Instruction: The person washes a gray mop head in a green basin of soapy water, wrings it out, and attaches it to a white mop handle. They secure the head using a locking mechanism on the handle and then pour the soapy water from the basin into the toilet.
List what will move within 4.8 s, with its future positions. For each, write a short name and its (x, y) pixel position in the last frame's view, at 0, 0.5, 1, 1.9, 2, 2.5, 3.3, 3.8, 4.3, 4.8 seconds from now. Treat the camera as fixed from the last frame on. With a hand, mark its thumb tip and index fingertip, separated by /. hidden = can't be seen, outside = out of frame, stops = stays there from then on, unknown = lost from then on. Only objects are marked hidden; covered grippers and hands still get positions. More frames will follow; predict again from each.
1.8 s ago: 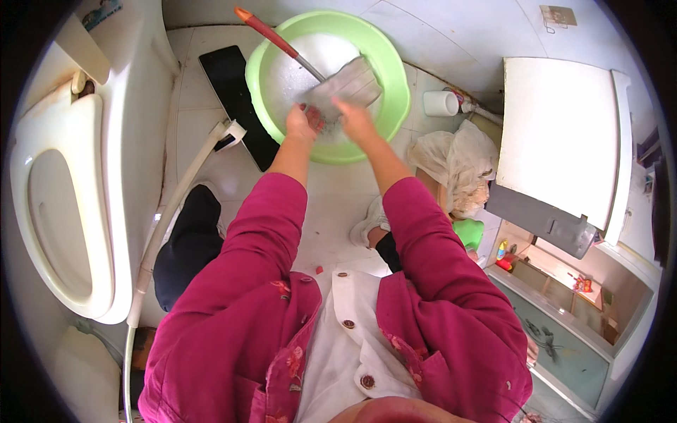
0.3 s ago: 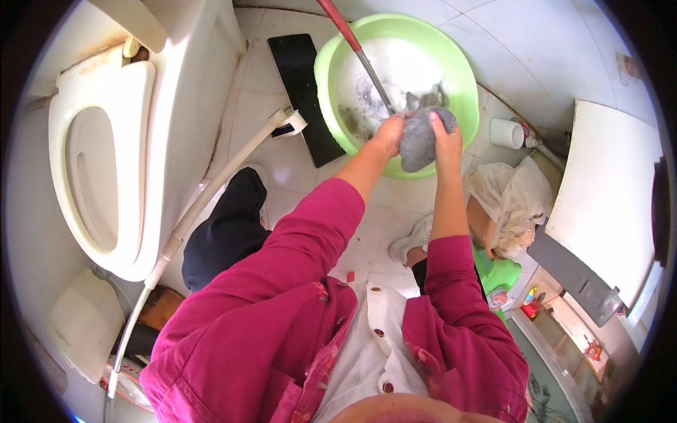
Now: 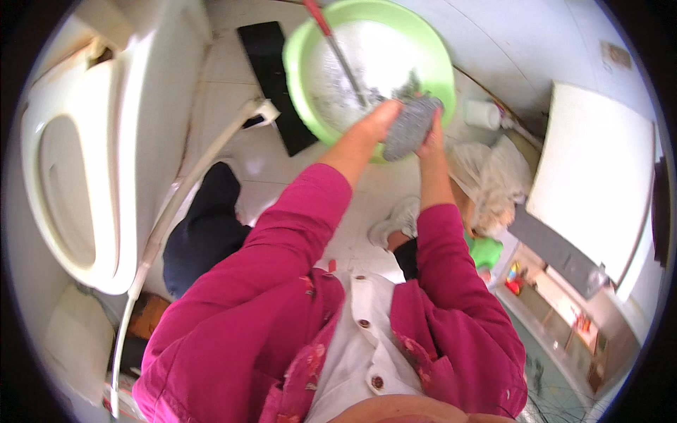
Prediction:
gray mop pad: (410, 127) (397, 99) (393, 119) (430, 113) (426, 114) (409, 120) (442, 129) (419, 133) (409, 92) (438, 193)
left hand: (406, 105)/(419, 111) (384, 77)/(401, 98) (386, 90)/(386, 98) (421, 104)/(417, 92) (408, 96)/(403, 97) (417, 98)/(418, 100) (432, 138)/(438, 129) (424, 133)/(425, 121) (391, 47)/(381, 60) (449, 187)/(440, 161)
right hand: (438, 108)/(420, 100) (398, 93)/(402, 83) (410, 102)/(398, 103) (454, 97)/(453, 88) (441, 93)/(440, 81) (420, 97)/(421, 108) (420, 108)/(406, 104) (411, 104)/(399, 101) (447, 92)/(445, 84) (521, 151)/(509, 143)

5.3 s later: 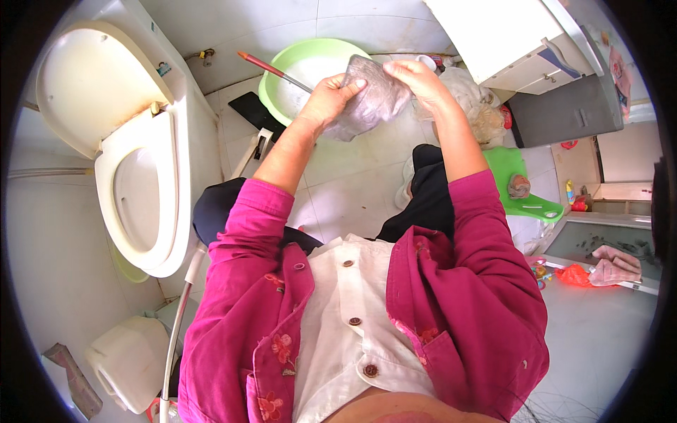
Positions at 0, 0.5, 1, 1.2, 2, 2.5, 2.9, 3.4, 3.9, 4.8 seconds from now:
gray mop pad: (367, 97) (358, 118) (358, 110) (357, 115) (399, 98) (420, 114) (412, 111) (399, 104) (389, 105) (378, 121)
white-handled flat mop with black plate: (257, 141) (257, 141) (257, 141) (257, 141) (257, 141) (257, 141) (257, 141) (257, 141) (257, 141) (270, 149)
left hand: (365, 83)/(368, 84) (348, 87)/(353, 87) (352, 80)/(357, 86) (354, 81)/(359, 88) (369, 138)/(372, 128) (365, 134)/(365, 130) (354, 133)/(353, 131) (342, 132)/(336, 133) (322, 124)/(328, 135) (256, 116)/(251, 125)
right hand: (386, 68)/(380, 71) (391, 87)/(380, 78) (384, 90)/(375, 87) (380, 88)/(373, 88) (432, 52)/(419, 53) (487, 67)/(481, 65) (478, 64)/(471, 63) (459, 61)/(452, 60) (443, 63)/(434, 65) (411, 100)/(405, 102)

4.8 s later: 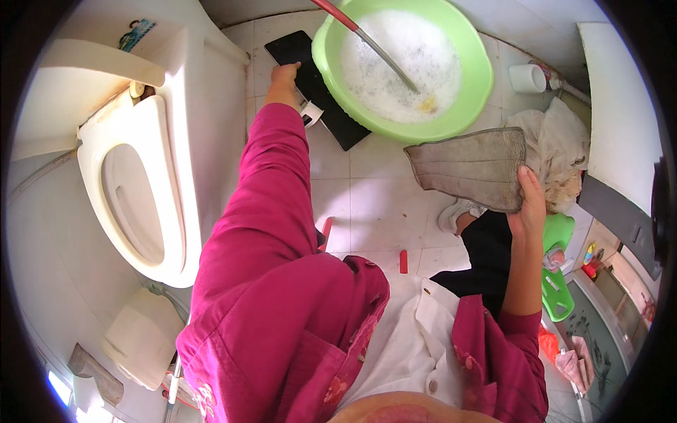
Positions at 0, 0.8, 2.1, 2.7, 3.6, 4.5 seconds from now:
gray mop pad: (471, 166) (488, 173) (417, 78) (457, 193) (431, 45) (413, 63)
white-handled flat mop with black plate: (311, 111) (290, 118) (355, 258) (351, 262) (341, 252) (341, 250)
left hand: (300, 61)/(291, 68) (279, 52)/(261, 53) (340, 54)/(333, 39) (349, 46)/(305, 48) (342, 48)/(305, 36) (345, 52)/(316, 33)
right hand: (523, 168)/(515, 162) (529, 172)/(516, 161) (485, 3)/outside (585, 59)/(575, 27) outside outside

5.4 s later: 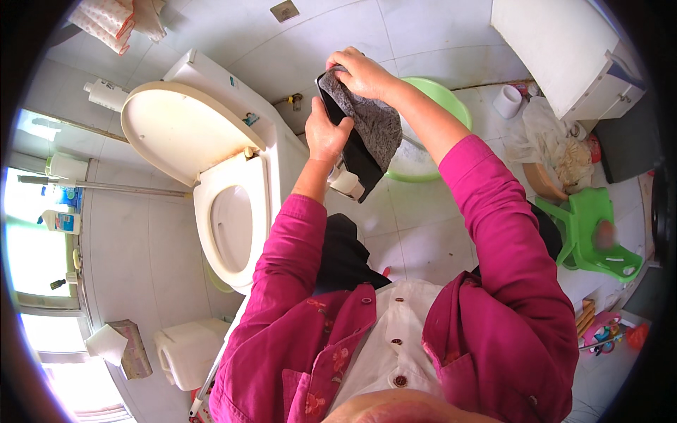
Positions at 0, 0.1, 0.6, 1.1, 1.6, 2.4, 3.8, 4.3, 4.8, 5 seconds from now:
gray mop pad: (372, 118) (373, 124) (373, 142) (371, 131) (373, 128) (373, 129) (355, 122) (371, 130) (357, 144) (357, 143)
left hand: (349, 114)/(329, 108) (353, 109)/(329, 106) (349, 112)/(334, 109) (346, 113)/(334, 110) (352, 118)/(340, 114) (357, 118)/(345, 116) (323, 110)/(313, 111) (332, 111)/(318, 111) stops
right hand: (335, 75)/(330, 68) (337, 83)/(332, 77) (351, 105)/(349, 91) (373, 106)/(371, 105) (372, 88)/(374, 88) (376, 87)/(369, 86) (409, 146)/(408, 145) (433, 168)/(432, 166) (382, 203)/(384, 192) (378, 204)/(380, 187)

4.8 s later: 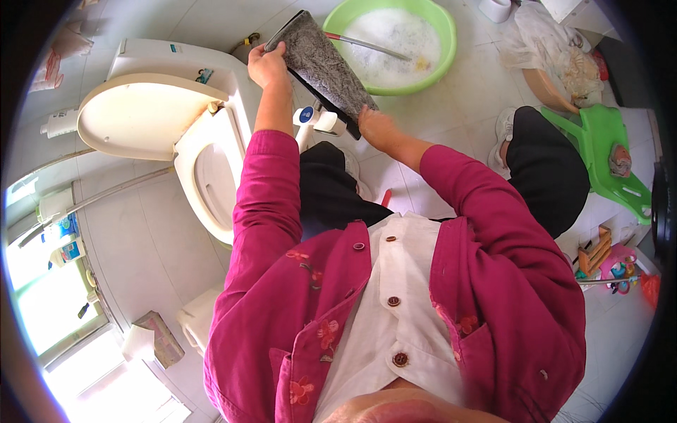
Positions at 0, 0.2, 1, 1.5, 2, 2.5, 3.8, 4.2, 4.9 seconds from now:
gray mop pad: (324, 66) (324, 65) (324, 51) (324, 67) (318, 69) (326, 77) (322, 78) (320, 78) (318, 75)
left hand: (284, 43)/(271, 45) (288, 40)/(274, 42) (292, 39)/(279, 39) (282, 36)/(271, 36) (277, 40)/(268, 39) (266, 55)/(259, 51) stops
right hand: (368, 122)/(368, 110) (364, 125)/(363, 106) (308, 79)/(311, 75) (369, 69)/(372, 64) (365, 111)/(368, 102) (381, 106)/(376, 103) (376, 119)/(377, 119) (373, 116)/(375, 117) (389, 103)/(375, 114)

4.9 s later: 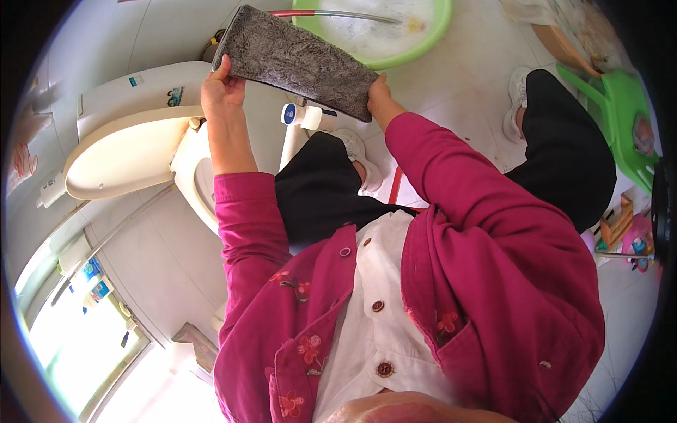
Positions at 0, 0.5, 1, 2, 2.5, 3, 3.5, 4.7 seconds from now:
gray mop pad: (296, 61) (286, 52) (290, 51) (301, 58) (304, 45) (310, 36) (314, 81) outside
white-handled flat mop with black plate: (299, 115) (299, 116) (298, 113) (301, 116) (313, 112) (319, 113) (316, 114) (306, 90)
left hand: (225, 58)/(223, 57) (232, 53)/(228, 51) (242, 42)/(234, 35) (258, 39)/(245, 32) (314, 75)/(298, 73) (313, 62)/(300, 65) (303, 50)/(301, 51) (277, 216)/(291, 217)
right hand: (385, 74)/(371, 86) (297, 58)/(328, 40) (318, 65)/(339, 47) outside/(303, 10) outside/(314, 9) outside outside (387, 17)/(381, 16)

